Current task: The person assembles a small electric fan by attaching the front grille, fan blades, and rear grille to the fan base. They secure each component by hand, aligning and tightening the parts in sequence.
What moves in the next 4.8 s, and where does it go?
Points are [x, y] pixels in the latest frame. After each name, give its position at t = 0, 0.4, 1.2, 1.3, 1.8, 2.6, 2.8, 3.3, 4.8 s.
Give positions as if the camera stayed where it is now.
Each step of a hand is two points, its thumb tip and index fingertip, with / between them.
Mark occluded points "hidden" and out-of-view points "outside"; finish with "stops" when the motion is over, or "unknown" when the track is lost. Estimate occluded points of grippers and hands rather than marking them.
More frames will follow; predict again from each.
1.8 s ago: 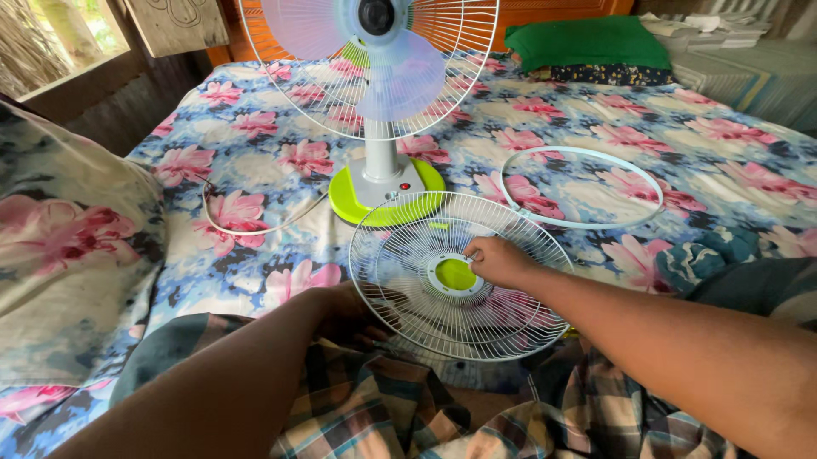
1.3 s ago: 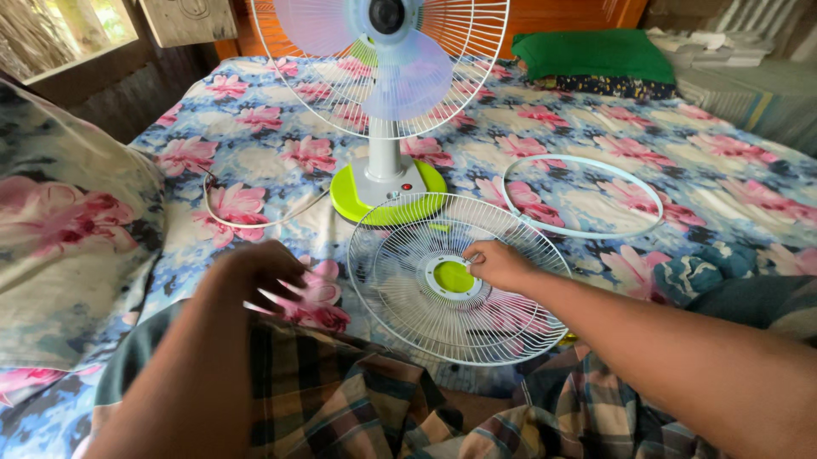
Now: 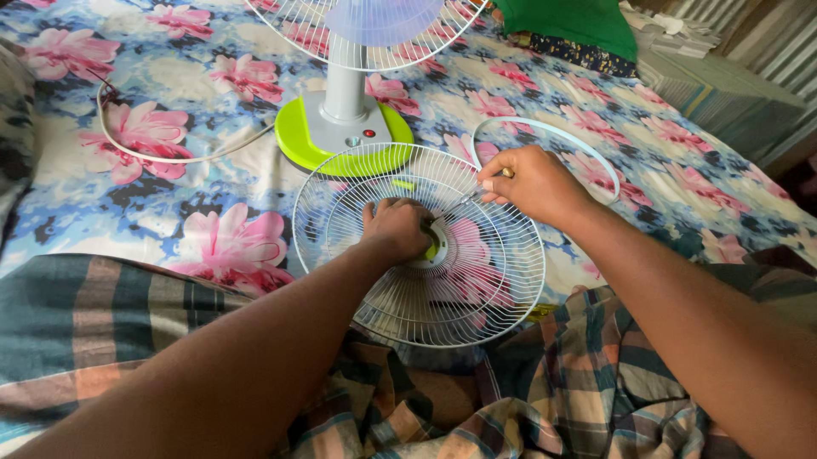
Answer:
small screwdriver: [470, 195] [459, 189] [447, 194] [446, 194] [445, 193] [444, 204] [446, 199] [441, 206] [444, 205]
right hand: [489, 183]/[483, 182] [467, 168]/[476, 171] [448, 182]/[459, 171] [452, 187]/[459, 177] [448, 184]/[466, 170] [449, 201]/[457, 190] [448, 193]/[468, 190] [453, 197]/[459, 191] [459, 197]/[453, 190]

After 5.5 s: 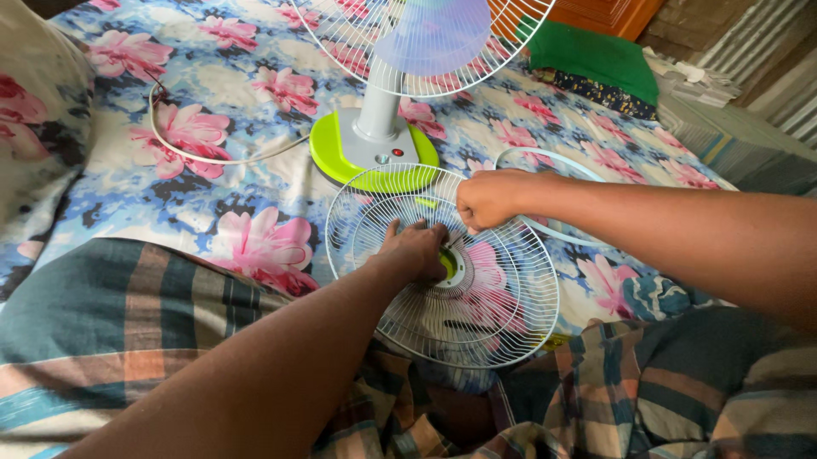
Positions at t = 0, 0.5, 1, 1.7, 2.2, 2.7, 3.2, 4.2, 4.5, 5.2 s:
small screwdriver: [460, 236] [459, 239] [586, 226] [579, 229] [458, 263] [457, 264] [456, 262] [455, 271] [454, 270] [485, 271]
left hand: [441, 276]/[443, 242] [442, 275]/[444, 242] [441, 269]/[440, 238] [426, 258]/[429, 242] [432, 299]/[434, 281] [428, 265]/[423, 258] [404, 231]/[388, 216] [407, 234]/[388, 217] [407, 234]/[388, 217] [452, 295]/[452, 283]
right hand: [481, 229]/[480, 228] [473, 232]/[482, 232] [558, 210]/[560, 215] [564, 243]/[569, 248] [463, 284]/[460, 276] [462, 284]/[457, 276] [462, 283]/[456, 276] [460, 288]/[455, 276] [457, 286]/[462, 278] [509, 267]/[503, 261]

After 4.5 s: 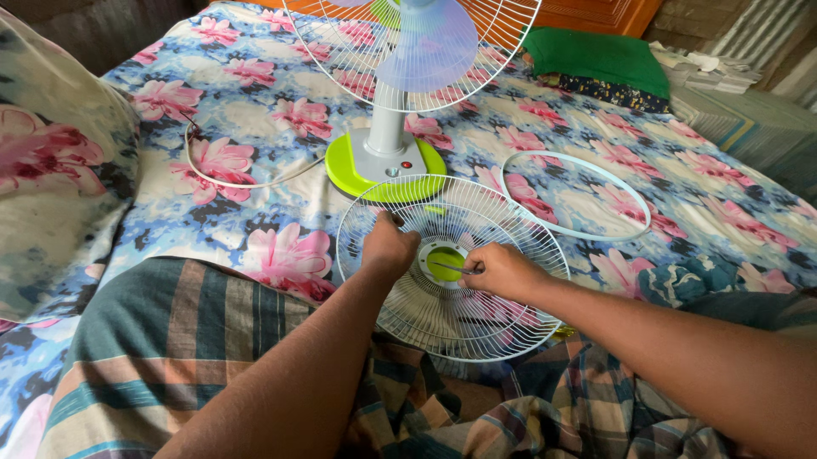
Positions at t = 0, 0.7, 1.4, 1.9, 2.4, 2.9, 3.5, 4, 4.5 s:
small screwdriver: [460, 269] [487, 267] [470, 255] [475, 261] [490, 263] [479, 263] [476, 265] [473, 258] [467, 256]
left hand: [413, 238]/[395, 223] [458, 292]/[458, 281] [457, 296]/[458, 284] [459, 298]/[460, 283] [455, 289]/[454, 280] stops
right hand: [463, 284]/[468, 276] [509, 262]/[504, 257] [465, 248]/[479, 237] [478, 256]/[478, 249] [501, 247]/[503, 244] [490, 248]/[494, 246] [491, 255]/[489, 248] [468, 244]/[487, 238] [468, 254]/[479, 243]

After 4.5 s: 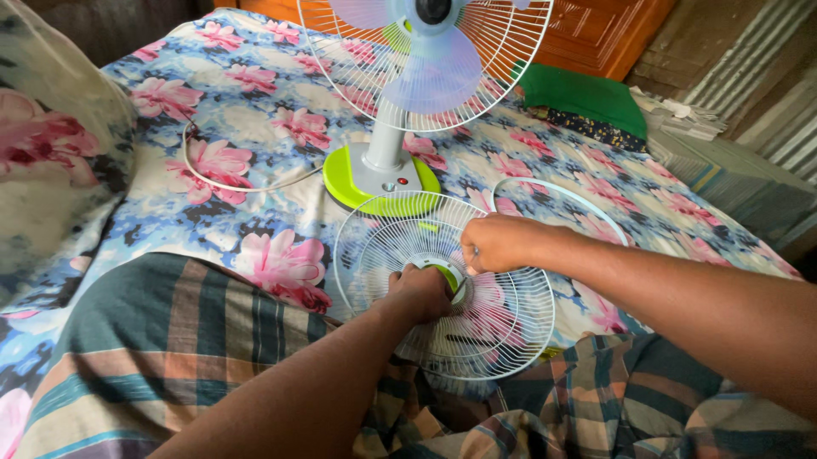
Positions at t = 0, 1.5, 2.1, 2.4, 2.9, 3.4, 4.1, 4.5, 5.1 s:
small screwdriver: [466, 275] [575, 262] [579, 244] [478, 242] [426, 259] stops
left hand: [451, 312]/[447, 302] [449, 312]/[451, 301] [379, 220]/[379, 210] [340, 214]/[341, 217] [343, 226]/[348, 230] stops
right hand: [467, 274]/[478, 264] [557, 259]/[565, 263] [565, 255]/[572, 262] [471, 249]/[470, 247] [424, 275]/[424, 278] [420, 273]/[422, 277] [420, 271]/[425, 272] stops

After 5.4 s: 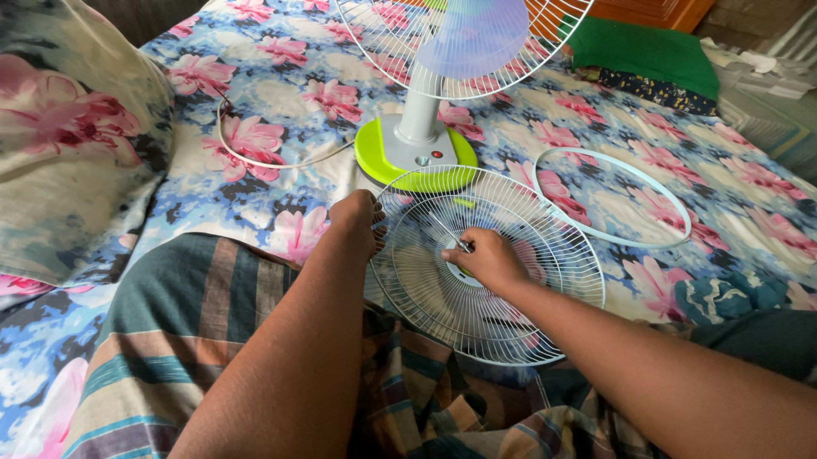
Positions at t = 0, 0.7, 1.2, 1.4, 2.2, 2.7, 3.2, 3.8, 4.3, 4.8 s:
small screwdriver: [453, 237] [454, 240] [452, 242] [450, 241] [469, 235] [485, 239] [484, 237] [470, 230] [464, 234] [458, 238]
left hand: [374, 204]/[378, 207] [373, 204]/[378, 208] [373, 204]/[378, 209] [373, 204]/[377, 209] [402, 193]/[399, 185] [437, 252]/[452, 255] [443, 251]/[451, 254] [444, 256]/[450, 256] stops
right hand: [447, 254]/[460, 251] [453, 255]/[453, 249] [449, 256]/[460, 255] [450, 256]/[455, 248] [483, 245]/[477, 231] [500, 243]/[495, 232] [500, 244]/[491, 231] [485, 228]/[476, 220] [468, 222]/[481, 217] [465, 230]/[480, 221]

